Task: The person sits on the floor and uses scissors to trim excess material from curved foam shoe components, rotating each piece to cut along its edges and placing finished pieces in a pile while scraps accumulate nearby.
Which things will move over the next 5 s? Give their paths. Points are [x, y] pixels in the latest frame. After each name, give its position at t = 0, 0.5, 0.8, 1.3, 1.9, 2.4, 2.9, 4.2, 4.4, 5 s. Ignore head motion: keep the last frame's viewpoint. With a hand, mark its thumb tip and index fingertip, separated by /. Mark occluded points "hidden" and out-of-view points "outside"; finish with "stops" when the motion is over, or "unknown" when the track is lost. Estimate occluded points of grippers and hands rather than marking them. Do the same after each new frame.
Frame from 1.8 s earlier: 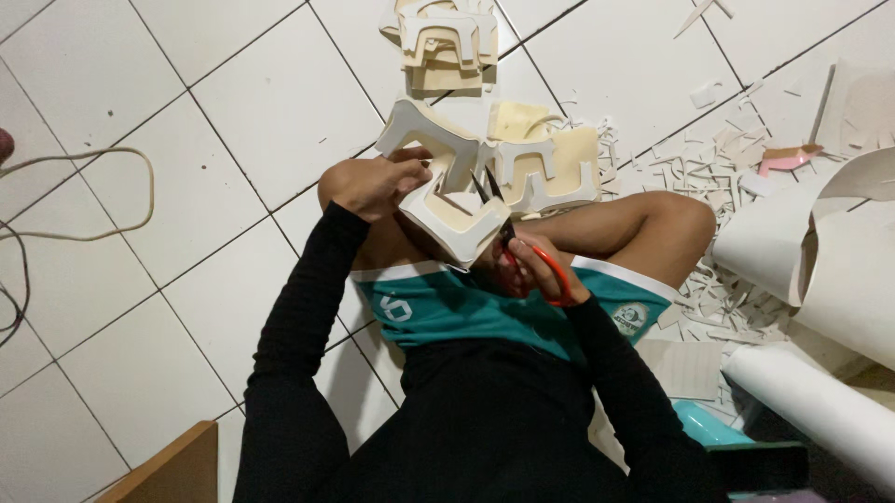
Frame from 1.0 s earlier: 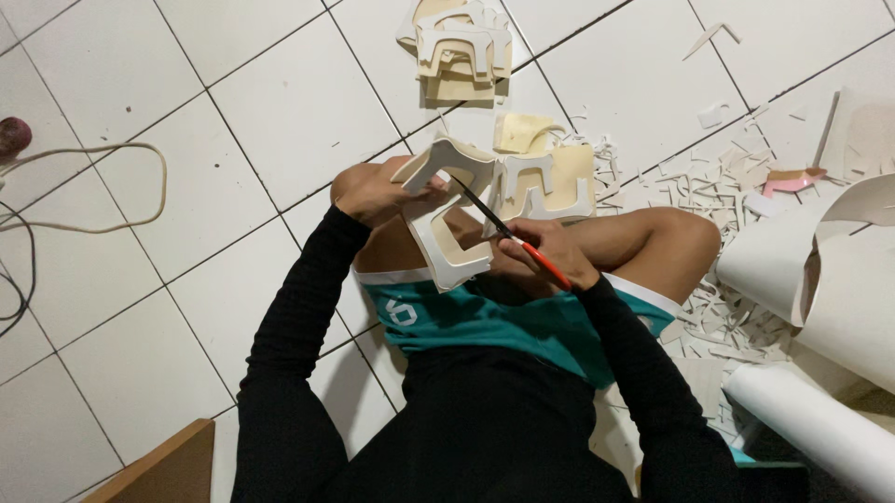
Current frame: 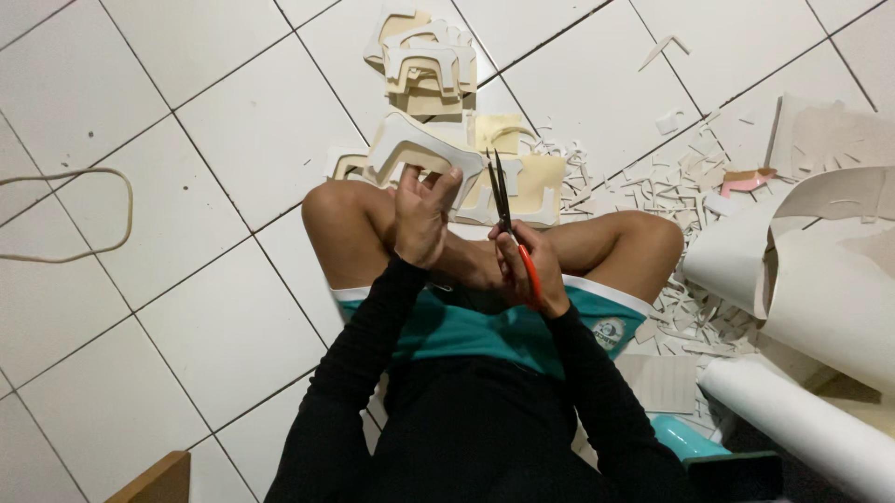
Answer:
red-handled scissors: [509, 231] [510, 240] [516, 248] [506, 250] [506, 249] [516, 252] [529, 250] [496, 261] [492, 248] [480, 247]
curved white foam shoe piece: [424, 147] [429, 155] [447, 156] [451, 176] [455, 209] [461, 231] [447, 235] [425, 93] stops
curved white foam shoe piece: [350, 162] [350, 162] [350, 162] [350, 162] [350, 162] [350, 162] [350, 162] [449, 144] [426, 167] [414, 182]
left hand: [452, 172]/[441, 159] [459, 185]/[447, 163] [465, 206]/[457, 167] [463, 190]/[462, 192] [455, 182]/[457, 156] [471, 205]/[477, 171] [460, 208]/[466, 184] [453, 162]/[452, 159] [467, 182]/[463, 174] [437, 185]/[440, 184]
right hand: [501, 234]/[492, 241] [503, 239]/[494, 253] [514, 256]/[495, 252] [500, 257]/[492, 264] [497, 254]/[489, 260] [505, 253]/[505, 272] [523, 253]/[524, 273] [495, 261]/[482, 272] [490, 248]/[479, 261] [474, 247]/[463, 255]

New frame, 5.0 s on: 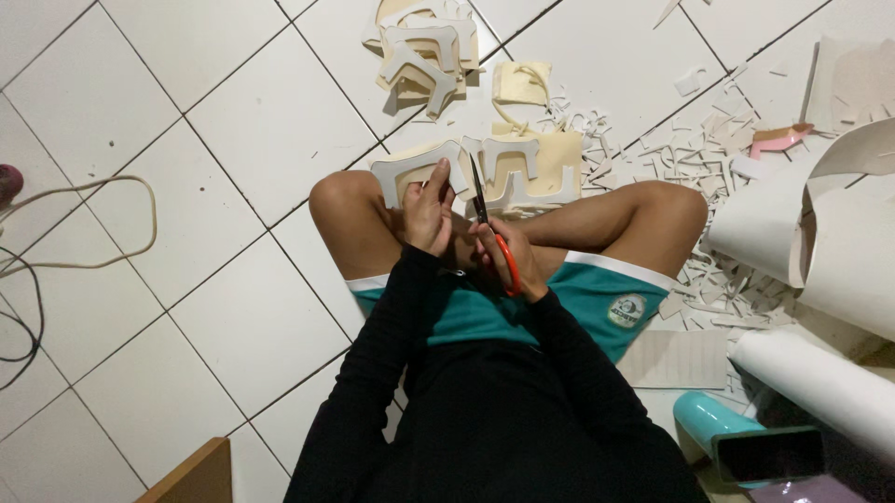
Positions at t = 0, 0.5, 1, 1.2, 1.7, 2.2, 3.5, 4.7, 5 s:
red-handled scissors: [488, 226] [492, 223] [505, 220] [510, 223] [523, 233] [524, 234] [538, 225] [540, 196] [541, 196]
curved white foam shoe piece: [417, 165] [422, 176] [425, 166] [432, 161] [447, 139] [463, 154] [486, 212] [427, 27] [432, 14]
left hand: [440, 166]/[444, 165] [450, 176]/[454, 179] [446, 180]/[451, 179] [460, 177]/[461, 182] [473, 194]/[473, 138] [475, 178]/[474, 175] [483, 183]/[488, 143] [453, 76]/[435, 29] [448, 105]/[438, 106]
right hand: [481, 226]/[472, 236] [485, 219]/[481, 238] [493, 222]/[496, 233] [498, 227]/[496, 235] [521, 246]/[505, 239] [517, 242]/[511, 246] [530, 233]/[519, 236] [546, 183]/[524, 205] [549, 185]/[526, 205]

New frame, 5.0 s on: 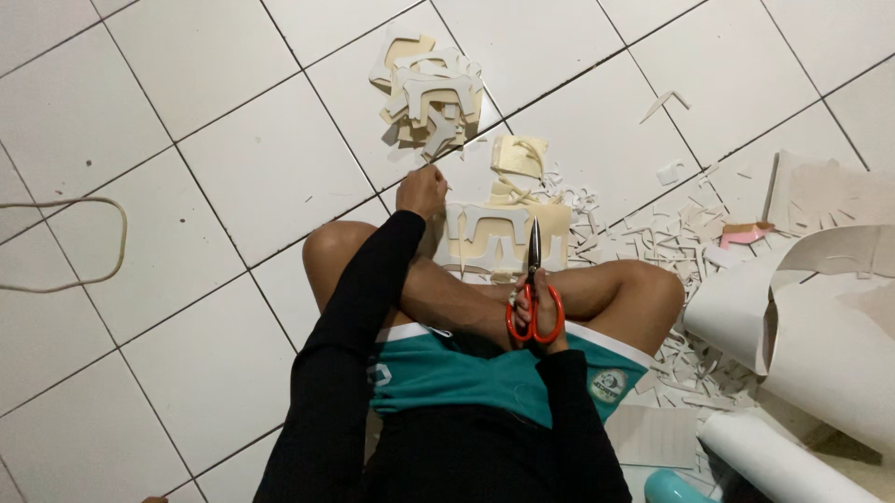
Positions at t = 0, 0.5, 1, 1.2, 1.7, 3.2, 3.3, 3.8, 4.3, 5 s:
red-handled scissors: [534, 277] [539, 290] [599, 286] [602, 286] [530, 317] [534, 305] [531, 306] [530, 322] [525, 324] [514, 304]
cream foam sheet with white shapes: [503, 238] [508, 236] [534, 223] [542, 230] [496, 172] [498, 220] [494, 224] [496, 224] [500, 227] [496, 246]
left hand: [451, 178]/[440, 177] [477, 223]/[454, 222] [492, 259]/[486, 229] [540, 288]/[540, 261] [485, 209]/[485, 196] [470, 251]/[472, 239] [472, 256]/[473, 242] [467, 257]/[470, 238] [469, 238]/[479, 206] [487, 273]/[481, 242]
right hand: [543, 267]/[518, 283] [544, 281]/[523, 296] [587, 264]/[575, 255] [577, 271]/[573, 264] [526, 324]/[507, 313] [541, 314]/[510, 310] [536, 316]/[513, 316] [538, 338]/[513, 333] [525, 330]/[516, 339] [515, 315]/[502, 334]

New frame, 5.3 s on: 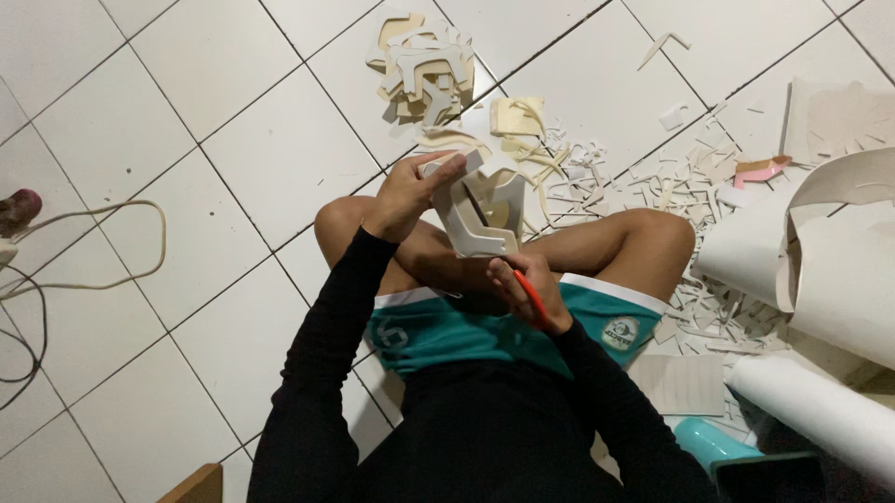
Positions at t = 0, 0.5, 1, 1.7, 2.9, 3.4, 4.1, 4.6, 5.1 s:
red-handled scissors: [501, 251] [500, 264] [491, 266] [496, 259] [481, 254] [492, 240] [519, 231] [512, 239] [514, 245]
curved white foam shoe piece: hidden [470, 208] [487, 218] [498, 245] [428, 265] [419, 268] [457, 155] [433, 167] [438, 158]
cream foam sheet with white shapes: [478, 203] [445, 154] [421, 158] [440, 181] [400, 160] [491, 178] stops
left hand: [455, 163]/[466, 159] [433, 171]/[435, 147] [438, 188]/[436, 163] [454, 216]/[455, 199] [404, 205]/[406, 176] [410, 217]/[419, 187] [477, 185]/[473, 182] [461, 183]/[464, 180] [465, 203]/[459, 175]
right hand: [495, 261]/[494, 281] [498, 264]/[494, 285] [487, 268]/[475, 280] [486, 259]/[490, 289] [479, 261]/[478, 277] [495, 237]/[488, 255] [510, 235]/[504, 242] [512, 244]/[501, 256] [514, 260]/[501, 256]

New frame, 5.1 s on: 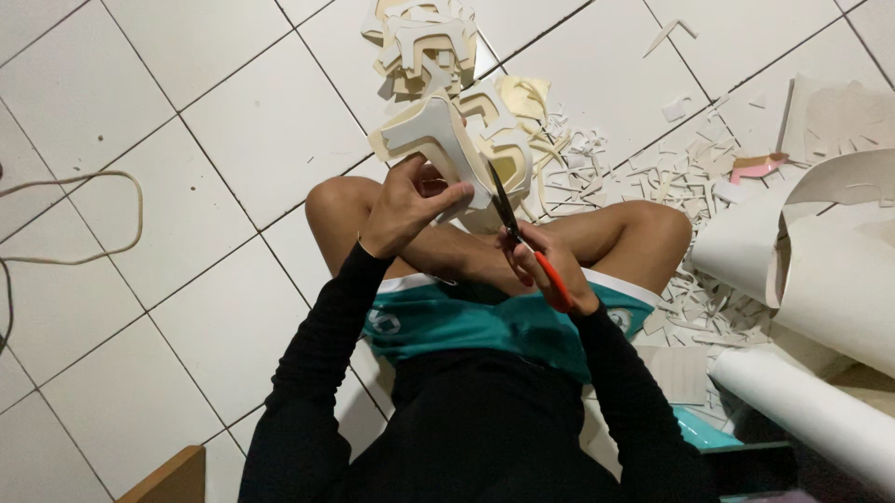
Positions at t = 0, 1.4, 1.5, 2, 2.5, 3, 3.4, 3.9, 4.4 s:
red-handled scissors: [516, 235] [516, 234] [516, 234] [522, 239] [547, 248] [544, 254] [517, 236] [507, 219] [513, 217]
curved white foam shoe piece: [441, 140] [489, 223] [489, 223] [459, 224] [400, 5] [415, 37] stops
curved white foam shoe piece: [482, 101] [482, 101] [482, 101] [482, 101] [482, 101] [505, 84] [476, 103] [458, 147] [462, 161]
cream foam sheet with white shapes: [506, 161] [506, 161] [506, 161] [506, 161] [506, 161] [519, 156] [557, 111] [540, 157] [543, 156]
left hand: [468, 189]/[461, 159] [478, 191]/[477, 165] [477, 192]/[477, 168] [468, 199]/[475, 166] [377, 23]/[371, 20] [512, 94]/[510, 100] [489, 119]/[472, 130] [477, 162]/[468, 157] [484, 180]/[473, 176]
right hand: [517, 250]/[501, 245] [509, 242]/[494, 230] [511, 236]/[498, 243] [517, 247]/[518, 263] [557, 246]/[531, 260] [550, 253]/[528, 267] [519, 234]/[497, 242] [503, 220]/[489, 225] [509, 212]/[493, 226]

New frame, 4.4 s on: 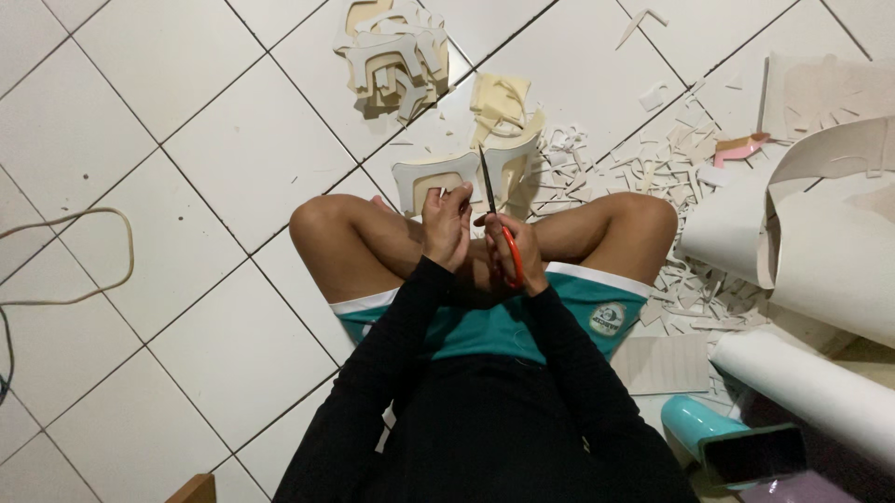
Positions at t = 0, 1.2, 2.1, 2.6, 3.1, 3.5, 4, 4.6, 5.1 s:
red-handled scissors: [496, 221] [503, 240] [507, 241] [503, 238] [509, 245] [543, 228] [564, 240] [597, 237] [551, 198]
curved white foam shoe piece: [435, 172] [428, 155] [462, 192] [467, 222] [444, 236] [430, 138] [396, 38] stops
cream foam sheet with white shapes: [515, 161] [521, 188] [521, 188] [521, 188] [521, 188] [521, 188] [521, 188] [518, 155] [491, 184]
left hand: [465, 187]/[454, 184] [457, 200]/[450, 168] [469, 199]/[468, 188] [455, 194]/[456, 170] [450, 209]/[457, 183] [399, 118]/[392, 83] [448, 160]/[441, 142] [499, 170]/[500, 167] [497, 216]/[496, 210]
right hand: [491, 217]/[478, 231] [505, 250]/[483, 242] [499, 245]/[502, 271] [500, 246]/[496, 264] [507, 257]/[496, 260] [553, 230]/[525, 247] [560, 238]/[545, 252] [592, 235]/[571, 241] [520, 200]/[530, 194]

